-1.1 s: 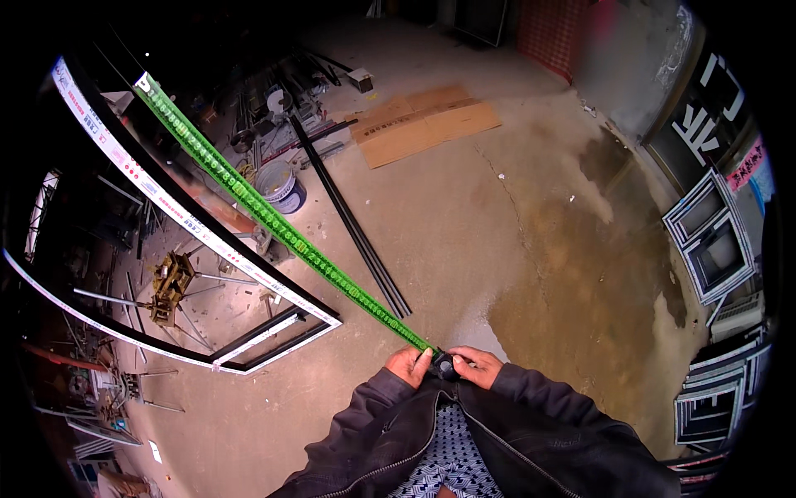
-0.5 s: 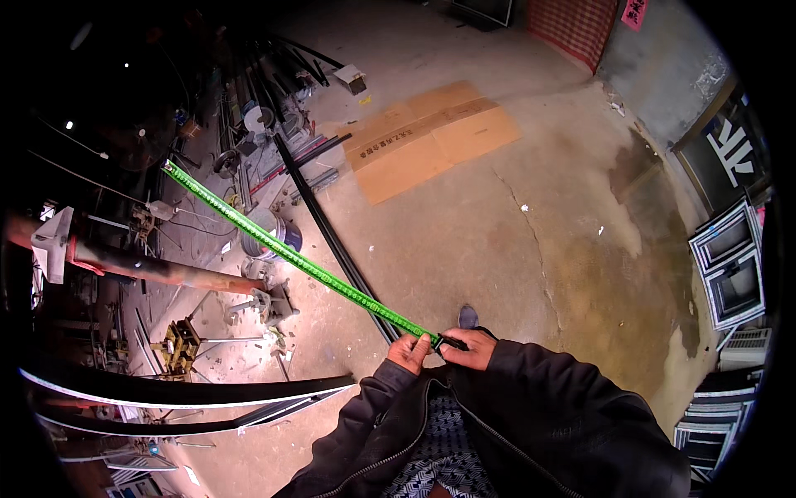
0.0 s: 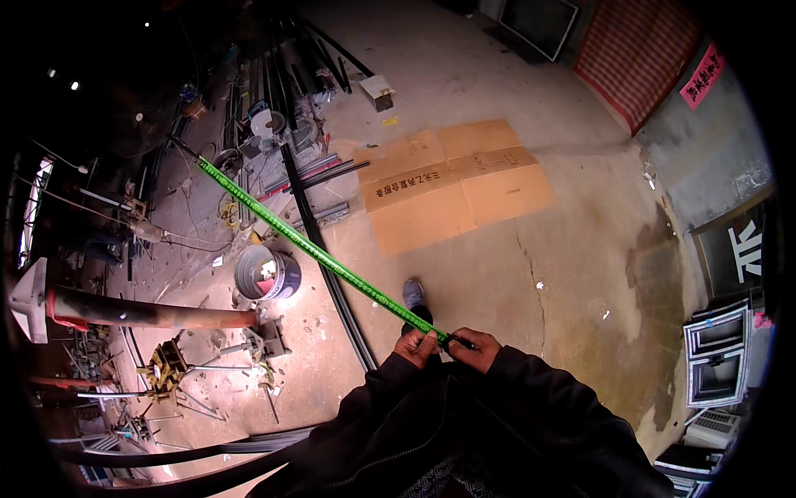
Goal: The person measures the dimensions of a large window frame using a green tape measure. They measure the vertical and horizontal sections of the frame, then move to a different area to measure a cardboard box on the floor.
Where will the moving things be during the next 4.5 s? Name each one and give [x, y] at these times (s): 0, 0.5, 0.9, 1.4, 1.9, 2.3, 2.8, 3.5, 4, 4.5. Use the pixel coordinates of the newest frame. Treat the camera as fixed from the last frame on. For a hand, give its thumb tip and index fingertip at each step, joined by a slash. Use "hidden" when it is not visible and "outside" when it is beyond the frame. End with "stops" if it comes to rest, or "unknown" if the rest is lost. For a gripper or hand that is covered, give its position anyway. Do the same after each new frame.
green tape measure: [317, 254] [310, 125] [302, 90] [316, 51] [333, 18] [374, 1] outside outside [580, 12] [602, 17]
left hand: [432, 334]/[438, 341] [405, 195]/[409, 207] [397, 125]/[400, 133] [397, 75]/[397, 77] [377, 38]/[380, 37] [392, 16]/[398, 20] outside [532, 1]/[530, 5] [556, 18]/[554, 21] [580, 24]/[579, 27]
right hand: [450, 346]/[450, 345] [419, 198]/[421, 203] [404, 120]/[408, 129] [402, 65]/[407, 74] [377, 40]/[378, 41] [395, 18]/[396, 14] [478, 7]/[479, 10] [532, 21]/[531, 24] [579, 37]/[578, 41] [604, 16]/[604, 16]

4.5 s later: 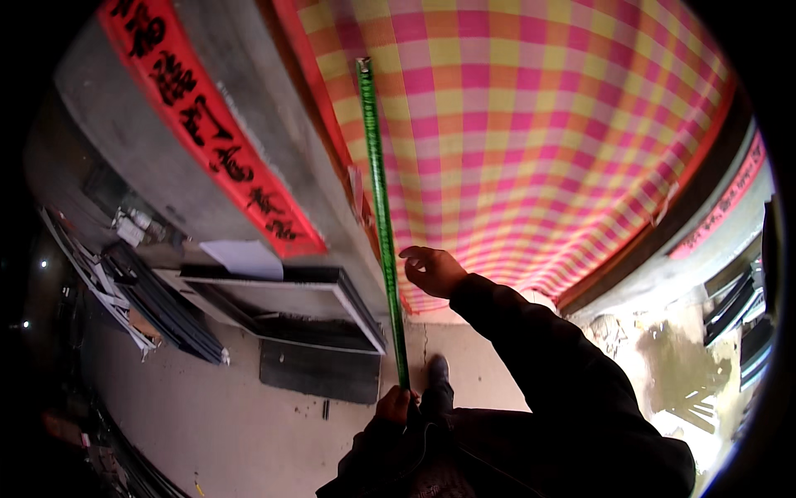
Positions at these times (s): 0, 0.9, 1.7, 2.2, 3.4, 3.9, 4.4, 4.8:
green tape measure: [386, 237] [384, 137] [367, 91] [350, 77] [332, 51] [316, 50] [314, 51] [299, 48]
pink and yellow checkered curtain: [516, 143] [583, 137] [517, 137] hidden hidden hidden hidden hidden
left hand: [405, 391]/[411, 396] [432, 203]/[440, 211] [394, 127]/[400, 132] [384, 105]/[387, 111] [357, 65]/[360, 67] [348, 58]/[351, 59] [338, 57]/[341, 59] [328, 54]/[331, 56]
right hand: [408, 269]/[405, 258] [571, 25]/[581, 17] [511, 48]/[513, 52] [416, 40]/[412, 42] [356, 40]/[352, 42] [357, 35]/[354, 37] [346, 20]/[345, 20] [352, 21]/[352, 23]

